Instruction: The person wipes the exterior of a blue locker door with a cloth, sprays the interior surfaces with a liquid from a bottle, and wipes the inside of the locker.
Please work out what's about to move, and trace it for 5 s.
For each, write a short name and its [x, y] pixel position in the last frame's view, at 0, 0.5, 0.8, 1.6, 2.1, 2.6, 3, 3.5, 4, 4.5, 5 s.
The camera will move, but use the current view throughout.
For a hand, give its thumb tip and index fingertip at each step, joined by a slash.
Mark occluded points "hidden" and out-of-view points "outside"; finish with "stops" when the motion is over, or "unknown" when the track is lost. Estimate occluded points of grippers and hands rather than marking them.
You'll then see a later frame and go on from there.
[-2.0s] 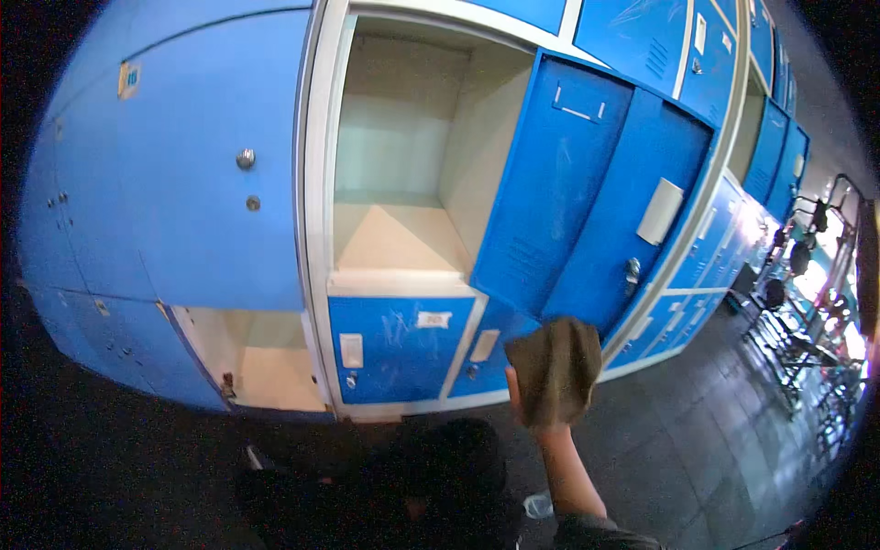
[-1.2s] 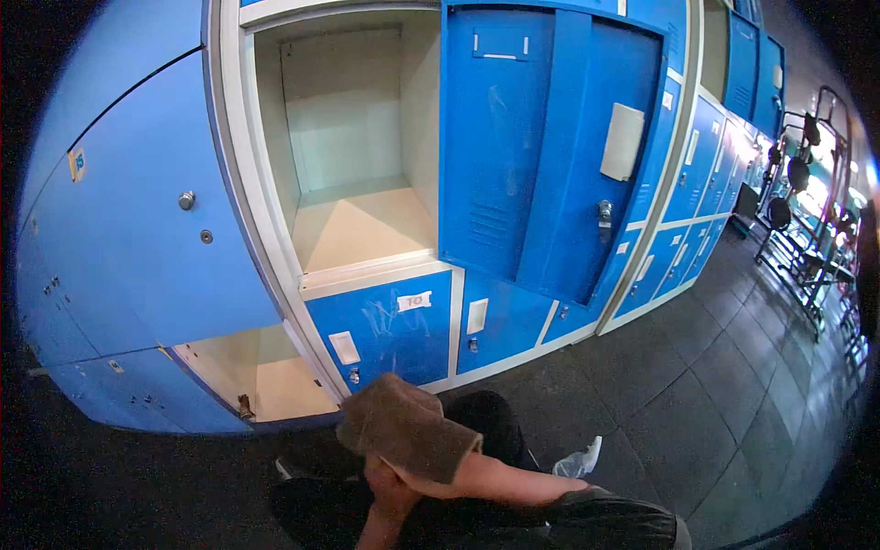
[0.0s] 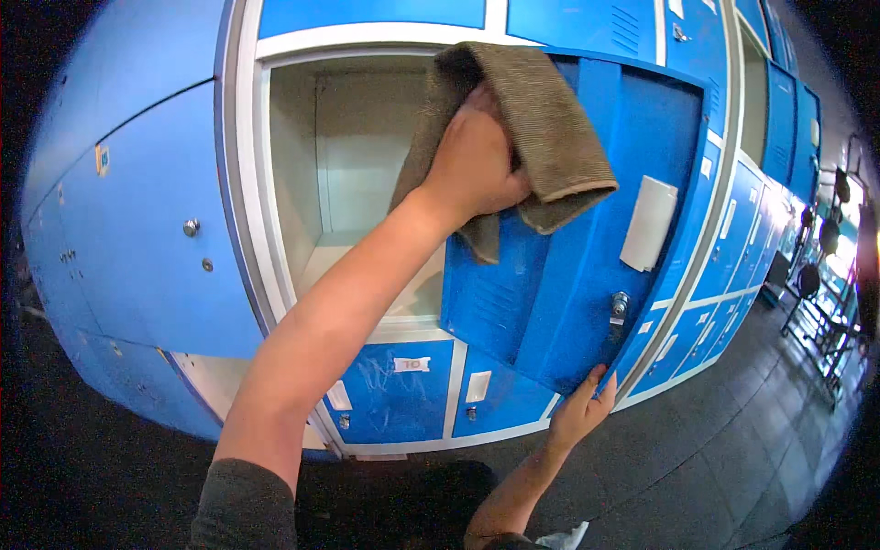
brown cloth: [516, 124] [523, 121] [528, 152] [520, 148] [503, 170] [507, 163] [517, 146] [488, 141] [486, 143] [494, 131] [527, 139]
left hand: [542, 163]/[541, 102] [560, 136]/[561, 87] [563, 167]/[565, 117] [554, 150]/[544, 118] [543, 198]/[541, 184] [539, 180]/[551, 170] [539, 197]/[543, 142] [511, 179]/[505, 171] [510, 151]/[515, 139] [516, 146]/[521, 133] [544, 179]/[539, 119]

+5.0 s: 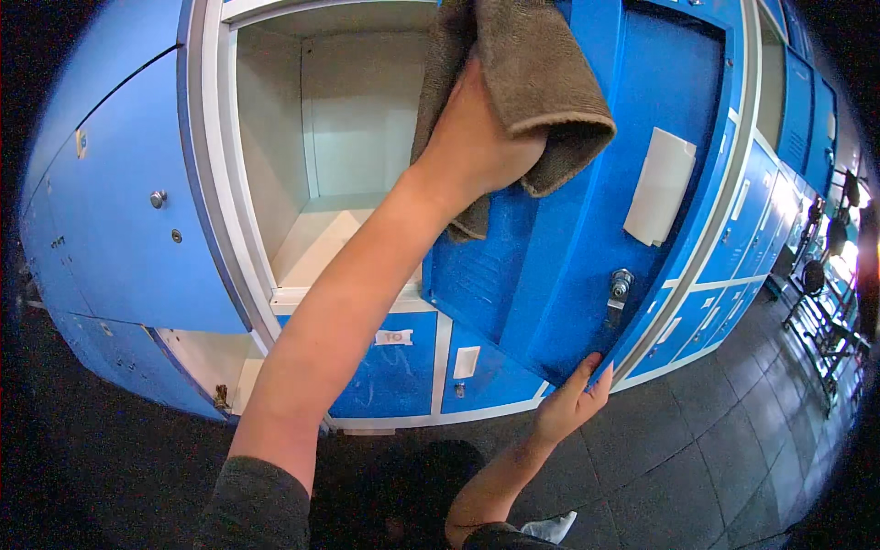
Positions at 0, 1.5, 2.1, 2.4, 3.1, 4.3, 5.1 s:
brown cloth: [523, 89] [510, 133] [504, 151] [489, 198] [489, 202] [500, 181] [480, 165]
blue locker door: [584, 186] [582, 183] [567, 195] [564, 187] [578, 189] [560, 199] [556, 197]
left hand: [541, 133]/[537, 68] [530, 182]/[529, 93] [534, 209]/[542, 151] [506, 239]/[510, 187] [515, 235]/[516, 188] [514, 238]/[520, 154] [467, 191]/[496, 144]

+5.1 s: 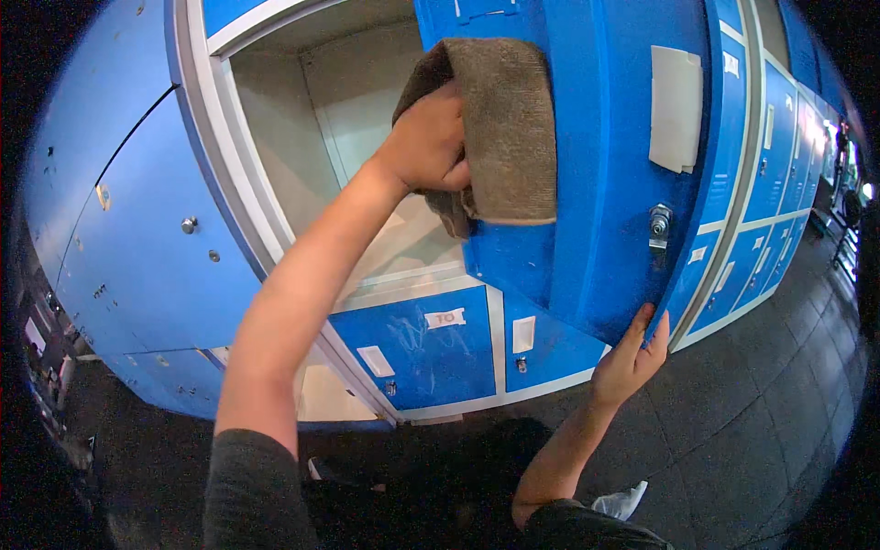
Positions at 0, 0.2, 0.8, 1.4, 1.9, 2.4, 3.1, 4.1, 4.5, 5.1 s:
brown cloth: [492, 131] [491, 161] [520, 150] [536, 144] [511, 125] [514, 136] [499, 142] [508, 148] [520, 205] [516, 204]
blue locker door: [577, 148] [577, 150] [638, 150] [653, 140] [650, 137] [649, 137] [642, 141] [639, 137] [647, 137] [646, 134]
left hand: [486, 159]/[503, 107] [474, 180]/[487, 141] [508, 192]/[491, 151] [509, 171]/[516, 123] [493, 135]/[474, 98] [497, 154]/[487, 106] [481, 142]/[460, 99] [485, 173]/[470, 119] [489, 246]/[493, 188] [484, 254]/[488, 191]
right hand: [647, 304]/[638, 300] [647, 305]/[640, 301] [672, 310]/[662, 302] [674, 309]/[661, 305] [677, 312]/[668, 301] stops

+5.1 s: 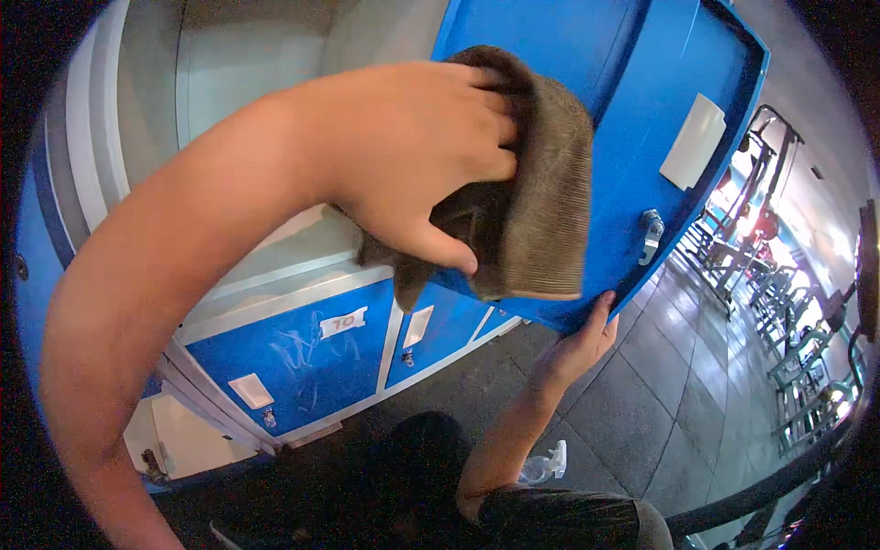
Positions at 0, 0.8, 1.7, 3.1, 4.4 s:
brown cloth: [523, 186] [526, 116] [506, 202] [516, 191] [496, 178]
left hand: [467, 243]/[474, 162] [485, 105]/[463, 67] [463, 170]/[453, 137] [460, 197]/[464, 165] [449, 167]/[440, 139]

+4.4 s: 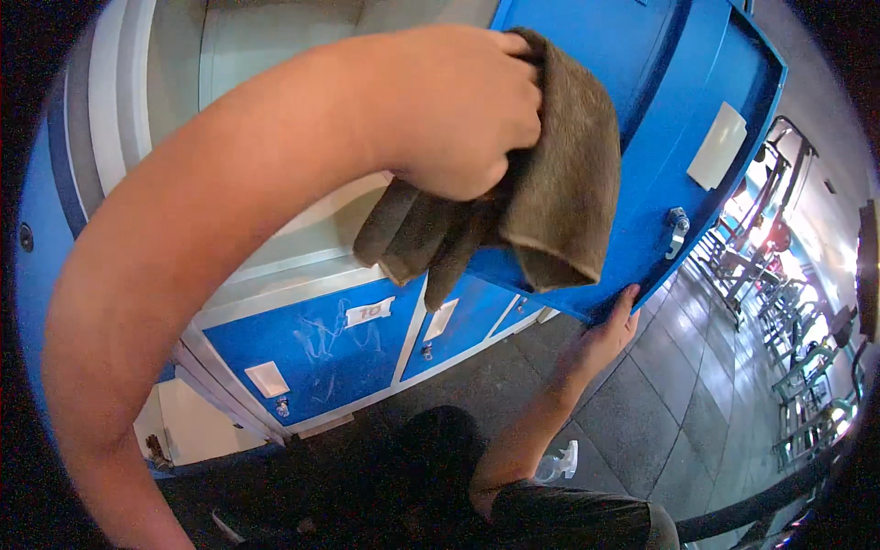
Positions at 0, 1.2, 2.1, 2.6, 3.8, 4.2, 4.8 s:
brown cloth: [536, 172] [553, 170] [558, 139] [557, 125] [543, 138] [527, 124] [536, 106]
blue locker door: [622, 140] [630, 139] [625, 142] [627, 142] [607, 152] [603, 156] [580, 131]
left hand: [492, 159]/[482, 131] [519, 219]/[507, 131] [528, 152]/[486, 91] [528, 125]/[502, 63] [505, 133]/[515, 80] [468, 114]/[473, 64] [525, 111]/[544, 75]
right hand: [635, 287]/[618, 276] [635, 289]/[619, 275] [636, 291]/[621, 275] [633, 289]/[615, 277] [627, 291]/[612, 277] [628, 288]/[610, 278] [616, 291]/[598, 285]

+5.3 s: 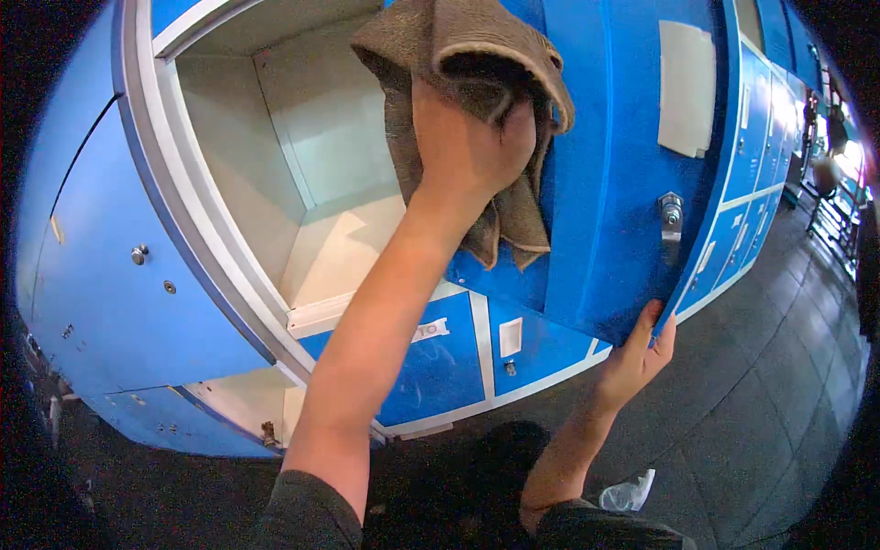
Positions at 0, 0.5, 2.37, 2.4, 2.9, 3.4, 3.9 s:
brown cloth: [467, 82] [493, 112] [478, 178] [473, 176] [479, 181] [467, 124] [499, 223]
blue locker door: [575, 131] [585, 139] [555, 150] [553, 150] [564, 152] [560, 142] [559, 138]
left hand: [517, 102]/[509, 55] [534, 123]/[509, 64] [543, 195]/[508, 134] [543, 188]/[508, 127] [538, 190]/[514, 138] [530, 143]/[513, 87] [543, 243]/[517, 173]
right hand: [650, 303]/[643, 292] [655, 305]/[655, 289] [640, 302]/[633, 303] [640, 302]/[633, 306] [647, 298]/[636, 316] [644, 304]/[639, 294] [646, 298]/[641, 286]

